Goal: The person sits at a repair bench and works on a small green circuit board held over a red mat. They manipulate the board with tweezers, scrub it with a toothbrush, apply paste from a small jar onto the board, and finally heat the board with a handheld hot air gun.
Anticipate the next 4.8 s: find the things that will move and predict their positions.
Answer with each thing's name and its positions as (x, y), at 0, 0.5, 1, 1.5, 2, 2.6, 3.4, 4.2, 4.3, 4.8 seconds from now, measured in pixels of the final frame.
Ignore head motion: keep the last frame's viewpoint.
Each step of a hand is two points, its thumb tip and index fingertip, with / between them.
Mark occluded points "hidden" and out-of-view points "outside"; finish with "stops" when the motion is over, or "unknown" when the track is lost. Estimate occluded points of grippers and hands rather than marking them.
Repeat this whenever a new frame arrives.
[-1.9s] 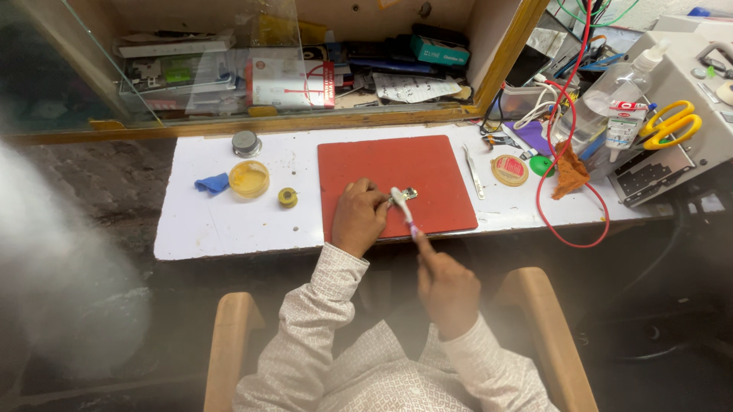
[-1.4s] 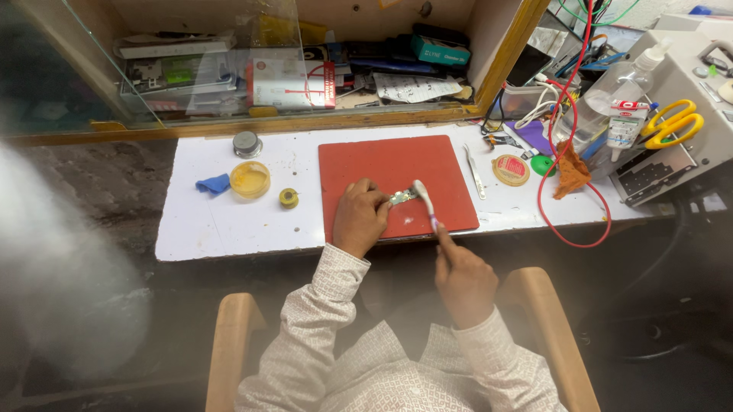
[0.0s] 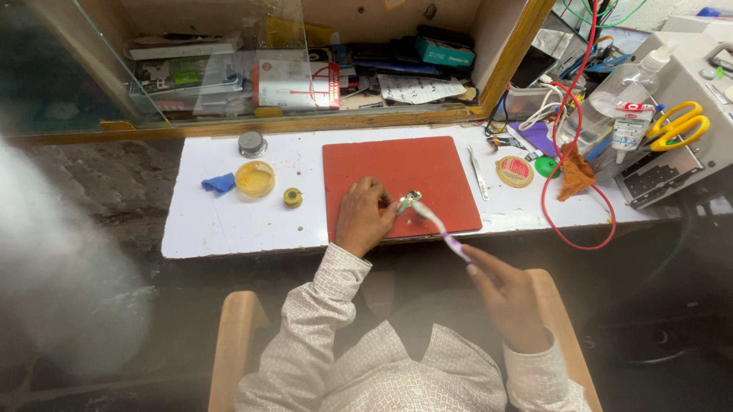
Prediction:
white and purple toothbrush: (452, 243) (438, 237) (424, 237) (427, 239) (425, 240) (437, 231) (417, 232) (417, 240) (423, 235) (415, 240)
right hand: (469, 269)/(466, 247) (449, 266)/(449, 243) (433, 266)/(431, 241) (434, 268)/(431, 244) (438, 266)/(434, 242) (444, 261)/(443, 237) (426, 260)/(425, 234) (429, 266)/(426, 241) stops

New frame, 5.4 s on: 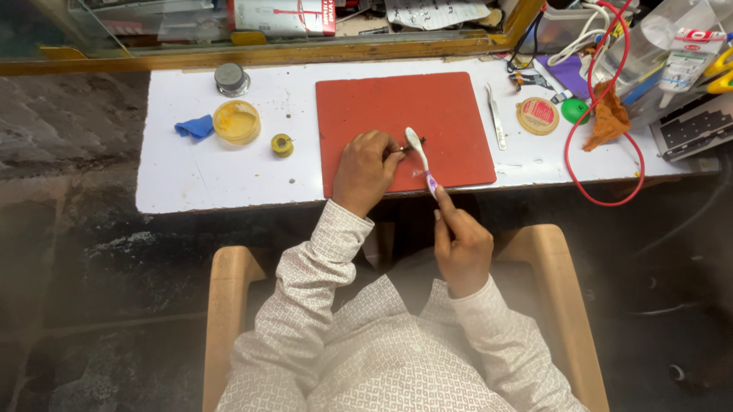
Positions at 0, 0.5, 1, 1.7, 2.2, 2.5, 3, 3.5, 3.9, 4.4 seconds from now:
white and purple toothbrush: (432, 182) (445, 177) (423, 186) (452, 176) (429, 180) (474, 173) (428, 178) (471, 164) (429, 179) (437, 177)
right hand: (436, 214)/(434, 186) (458, 209)/(462, 184) (431, 219)/(429, 189) (451, 211)/(455, 181) (433, 215)/(430, 184) (473, 213)/(481, 185) (437, 211)/(435, 182) (476, 199)/(483, 171) (434, 210)/(433, 181) (444, 209)/(446, 180)

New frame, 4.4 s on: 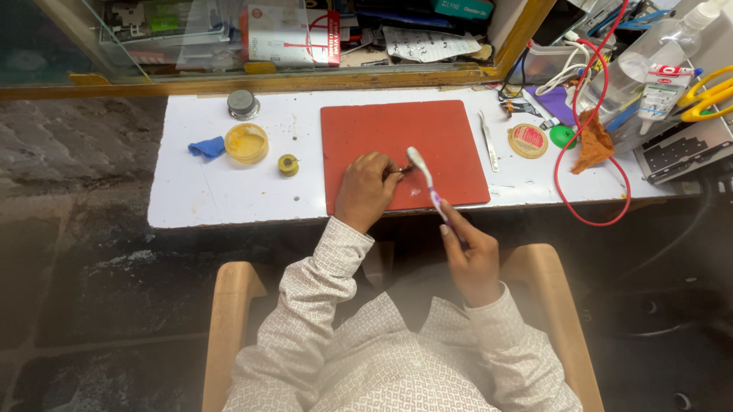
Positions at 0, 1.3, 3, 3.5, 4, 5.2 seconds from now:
white and purple toothbrush: (435, 198) (427, 200) hidden hidden (350, 211) (498, 135)

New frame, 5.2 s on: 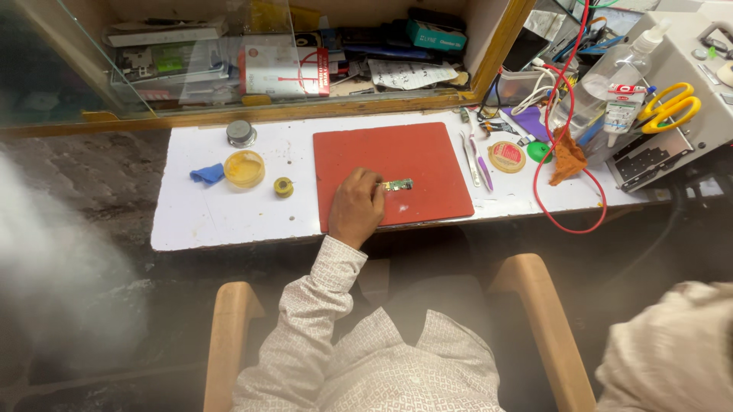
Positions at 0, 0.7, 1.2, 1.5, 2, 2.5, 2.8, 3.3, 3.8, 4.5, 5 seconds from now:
small jar of yellow paste: (244, 169) (244, 169) (244, 169) (244, 169) (244, 169) (242, 172) (235, 165) (348, 154) (365, 169) stops
round jar lid with red label: (506, 157) (506, 157) (506, 157) (506, 157) (506, 157) (508, 154) (506, 159) (435, 162) (371, 156) stops
left hand: (381, 186)/(378, 184) (382, 186)/(378, 183) (381, 187)/(377, 184) (375, 183)/(372, 182) (232, 187)/(196, 168) (255, 189)/(207, 165) (258, 175)/(212, 159) (365, 169)/(326, 137) (368, 184)/(348, 140) (371, 179)/(350, 138) (382, 179)/(349, 138)
right hand: (660, 235)/(714, 219) (486, 374)/(482, 363) unknown

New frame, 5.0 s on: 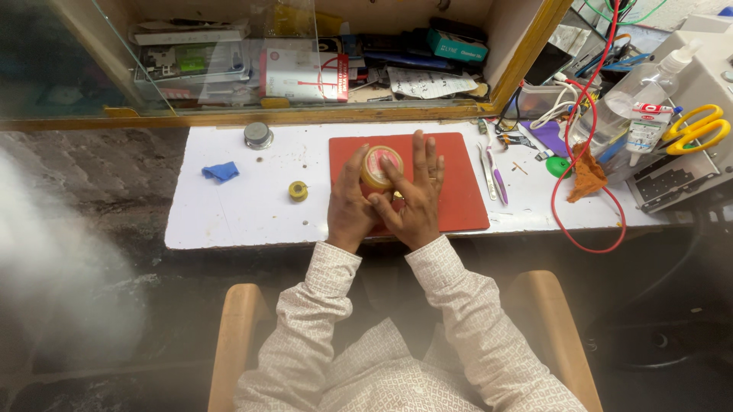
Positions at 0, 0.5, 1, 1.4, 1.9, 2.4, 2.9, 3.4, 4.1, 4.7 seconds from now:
small jar of yellow paste: (379, 173) (383, 176) (397, 176) (533, 175) (531, 174) (572, 171) (553, 179) hidden hidden hidden
round jar lid with red label: (384, 162) (389, 166) (405, 167) (542, 169) (537, 168) (583, 170) (560, 170) hidden hidden hidden
left hand: (396, 187)/(366, 145) (388, 189)/(379, 161) (396, 194)/(383, 156) (388, 181)/(372, 158) (384, 180)/(371, 159) stops
right hand: (373, 194)/(389, 156) (383, 187)/(387, 161) (397, 186)/(410, 156) (525, 177)/(544, 161) (516, 178)/(536, 164) (577, 177)/(585, 166) (536, 184)/(546, 168) (526, 154)/(526, 155) (512, 156)/(520, 153) (515, 143)/(523, 141)

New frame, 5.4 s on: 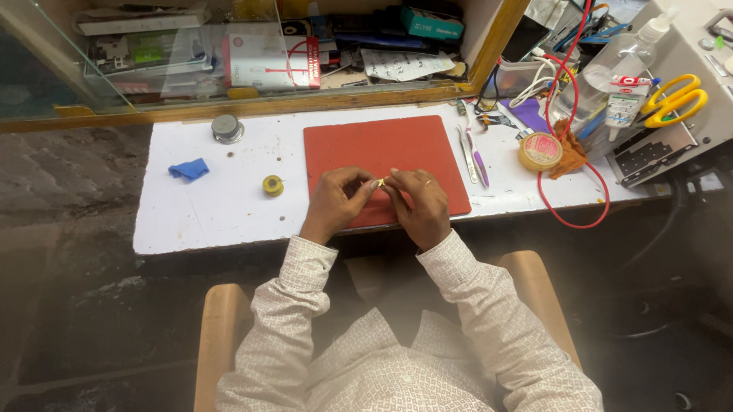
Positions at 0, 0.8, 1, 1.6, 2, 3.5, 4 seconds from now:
small green circuit board: (384, 183) (384, 182) (383, 181) (387, 177) (383, 177) (556, 109) hidden
left hand: (374, 184)/(372, 185) (362, 172)/(359, 182) (362, 172)/(359, 182) (363, 174)/(362, 181) (368, 182)/(370, 186) (369, 181)/(370, 177) (376, 189)/(375, 185)
right hand: (387, 185)/(393, 172) (402, 182)/(400, 160) (401, 183)/(398, 160) (391, 186)/(392, 174) (392, 189)/(392, 183) (565, 107)/(569, 96) outside

